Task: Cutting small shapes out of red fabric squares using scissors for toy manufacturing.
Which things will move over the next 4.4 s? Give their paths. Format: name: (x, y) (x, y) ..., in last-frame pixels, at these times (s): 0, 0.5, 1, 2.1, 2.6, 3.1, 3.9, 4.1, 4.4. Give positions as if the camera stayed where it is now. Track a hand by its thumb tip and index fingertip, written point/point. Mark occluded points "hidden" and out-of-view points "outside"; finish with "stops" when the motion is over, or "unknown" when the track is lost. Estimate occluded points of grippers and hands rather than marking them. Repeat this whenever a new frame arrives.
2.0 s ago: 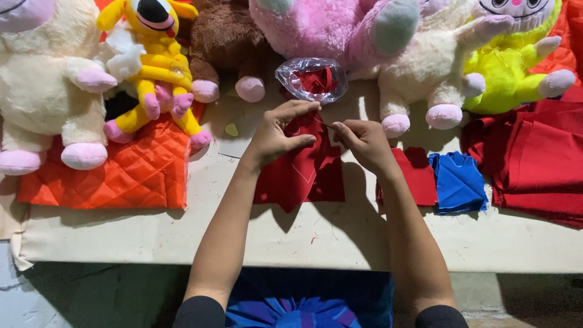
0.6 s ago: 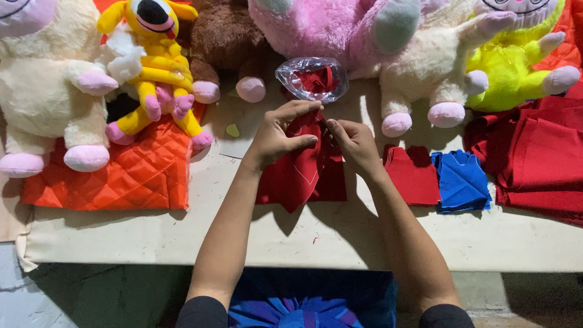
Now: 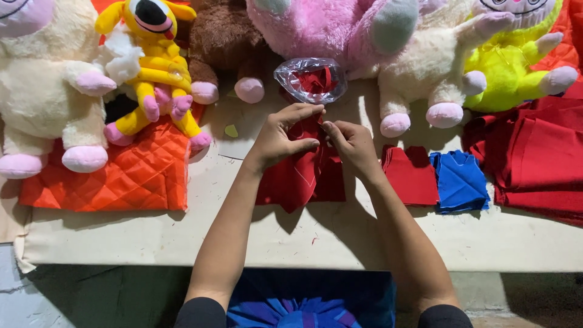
left hand: (321, 146)/(321, 106) (321, 146)/(321, 105) (320, 145)/(320, 105) (327, 148)/(327, 105) (326, 147)/(323, 101) (327, 148)/(325, 101) (331, 156)/(331, 108) stops

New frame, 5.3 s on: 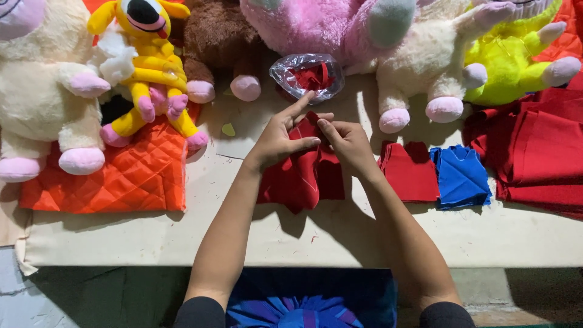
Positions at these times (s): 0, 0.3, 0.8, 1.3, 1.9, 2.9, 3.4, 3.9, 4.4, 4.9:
red fabric piece with white outline: (299, 167) (298, 166) (298, 168) (300, 171) (299, 173) (307, 179) stops
small red fabric scrap: hidden hidden hidden hidden hidden (323, 116) (306, 117) (316, 122) (316, 123) (309, 115)
left hand: (316, 142)/(311, 87) (316, 139)/(314, 91) (319, 145)/(319, 90) (316, 146)/(316, 95) (317, 151)/(315, 93) (324, 128)/(321, 108) (312, 123)/(315, 108) (318, 137)/(321, 108) (317, 135)/(321, 112) (314, 125)/(314, 105)
right hand: (320, 123)/(318, 141) (319, 124)/(318, 144) (320, 122)/(319, 144) (316, 128)/(317, 144) (320, 132)/(321, 120) (323, 120)/(327, 123) (344, 102)/(324, 128) (329, 122)/(325, 135) (328, 123)/(330, 142) (332, 121)/(334, 141)

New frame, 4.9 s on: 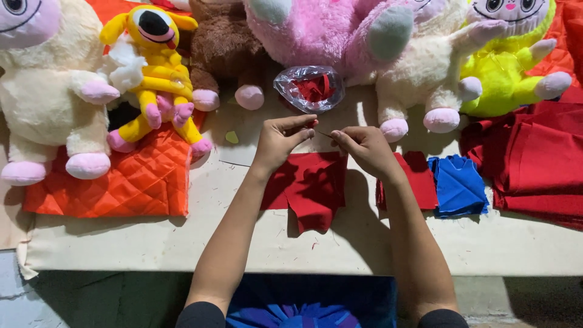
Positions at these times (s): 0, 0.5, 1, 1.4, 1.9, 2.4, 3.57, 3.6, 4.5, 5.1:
red fabric piece with white outline: (309, 187) (309, 187) (309, 187) (309, 187) (309, 187) (309, 187) (309, 187) (309, 187) (314, 188) (310, 159)
black thread snips: (330, 137) (328, 140) (332, 135) (331, 138) (349, 122) (358, 124) (342, 90) (346, 95) (357, 148) (355, 131)
small red fabric scrap: (312, 124) (295, 110) (308, 127) (320, 134) (323, 128) (321, 144) hidden hidden hidden hidden
left hand: (316, 134)/(316, 114) (296, 117)/(284, 94) (319, 137)/(320, 117) (322, 145)/(325, 122) (322, 148)/(325, 119) (321, 146)/(320, 112) (318, 164)/(317, 150) (317, 168)/(316, 153) (332, 168)/(329, 163) (305, 142)/(313, 133)
right hand: (333, 130)/(335, 150) (330, 134)/(333, 152) (336, 130)/(333, 142) (332, 134)/(329, 143) (336, 130)/(336, 122) (351, 116)/(350, 111) (334, 90)/(339, 81) (337, 90)/(340, 80) (345, 163)/(347, 158) (338, 142)/(345, 145)

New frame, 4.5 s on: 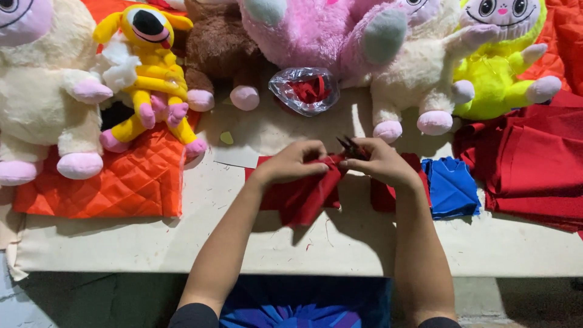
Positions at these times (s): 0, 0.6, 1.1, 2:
red fabric piece with white outline: (308, 189) (304, 160) (299, 160) (299, 147)
black thread snips: (351, 149) (350, 132) (357, 128) (376, 120)
left hand: (326, 169)/(323, 164) (299, 143)/(307, 133) (292, 129)/(300, 127) (297, 128)/(302, 125)
right hand: (339, 163)/(341, 159) (332, 143)/(340, 146) (341, 139)/(345, 139) (363, 122)/(359, 121)

